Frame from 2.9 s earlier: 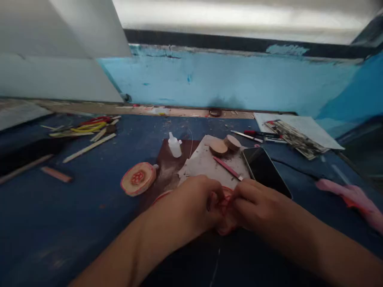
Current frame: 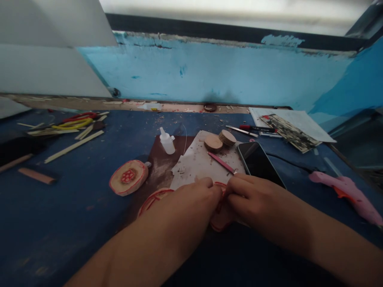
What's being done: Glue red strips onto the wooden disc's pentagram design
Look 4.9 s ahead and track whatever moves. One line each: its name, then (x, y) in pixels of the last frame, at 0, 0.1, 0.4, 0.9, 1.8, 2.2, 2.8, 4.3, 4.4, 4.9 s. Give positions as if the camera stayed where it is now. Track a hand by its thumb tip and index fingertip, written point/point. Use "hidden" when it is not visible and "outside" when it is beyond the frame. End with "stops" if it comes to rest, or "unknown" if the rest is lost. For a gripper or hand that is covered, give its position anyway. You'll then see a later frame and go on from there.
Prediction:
left hand: (228, 207)/(223, 192) (227, 210)/(223, 194) (225, 212)/(221, 199) (225, 212)/(221, 201) (211, 208)/(219, 211) (213, 204)/(212, 216) (209, 204)/(213, 210) (216, 202)/(215, 202) (214, 203)/(214, 201) (208, 206)/(211, 209)
right hand: (227, 206)/(230, 215) (226, 207)/(229, 214) (227, 205)/(234, 213) (223, 203)/(231, 213) (220, 204)/(228, 213) (222, 204)/(229, 212) (222, 204)/(231, 212) (220, 206)/(228, 209) (220, 206)/(226, 208) (218, 204)/(227, 207)

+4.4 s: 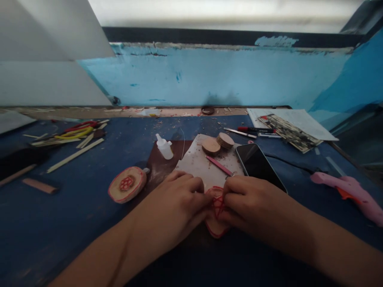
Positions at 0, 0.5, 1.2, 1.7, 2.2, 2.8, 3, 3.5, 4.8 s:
left hand: (212, 208)/(212, 206) (207, 211)/(210, 214) (212, 212)/(210, 220) (207, 207)/(207, 213) (206, 203)/(205, 215) (204, 201)/(205, 212) (200, 202)/(202, 214) (200, 208)/(199, 221) (192, 213)/(200, 226)
right hand: (218, 211)/(225, 213) (216, 209)/(225, 212) (216, 214)/(208, 207) (218, 214)/(216, 212) (215, 214)/(219, 212) (215, 214)/(221, 212) (215, 212)/(218, 211) (215, 213)/(214, 210) (216, 210)/(214, 208)

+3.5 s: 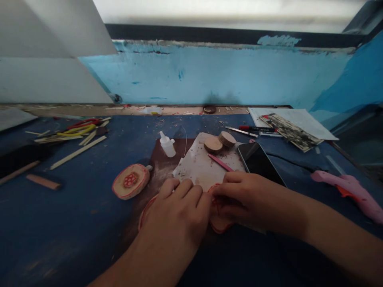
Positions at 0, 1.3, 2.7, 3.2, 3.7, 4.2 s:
left hand: (203, 205)/(203, 217) (195, 209)/(204, 222) (201, 209)/(204, 220) (202, 203)/(207, 208) (203, 204)/(199, 221) (205, 201)/(201, 219)

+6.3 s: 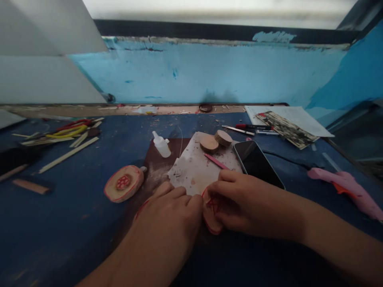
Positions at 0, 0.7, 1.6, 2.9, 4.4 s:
wooden disc with red pentagram: (212, 211) (210, 207) (205, 201) (207, 202) (212, 212)
left hand: (195, 210)/(196, 227) (193, 209)/(195, 226) (195, 221)/(201, 232) (194, 217)/(198, 226) (199, 207)/(199, 218)
right hand: (216, 211)/(211, 209) (211, 205)/(210, 204) (213, 204)/(209, 211) (210, 208)/(204, 210) (216, 213)/(210, 218)

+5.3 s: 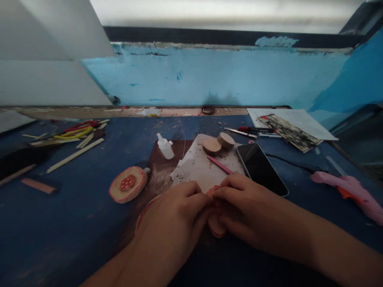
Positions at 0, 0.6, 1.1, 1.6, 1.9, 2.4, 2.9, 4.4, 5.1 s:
left hand: (208, 207)/(212, 216) (209, 207)/(215, 214) (208, 209)/(218, 215) (209, 210)/(216, 217) (211, 207)/(219, 216) (208, 207)/(214, 216) (199, 213)/(200, 225) (194, 209)/(201, 220) (201, 215)/(203, 227)
right hand: (223, 215)/(210, 207) (232, 201)/(235, 210) (231, 194)/(232, 204) (230, 210)/(231, 207) (227, 203)/(229, 207) stops

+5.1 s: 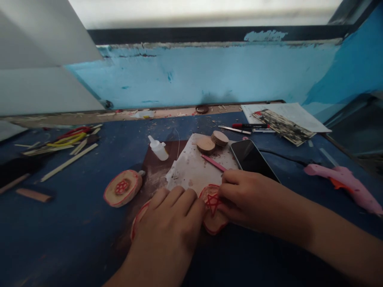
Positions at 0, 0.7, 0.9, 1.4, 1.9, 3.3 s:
right hand: (221, 201)/(224, 204) (221, 202)/(224, 207) (220, 202)/(222, 206) (220, 204)/(223, 212) (216, 205)/(211, 203) (216, 211)/(199, 202)

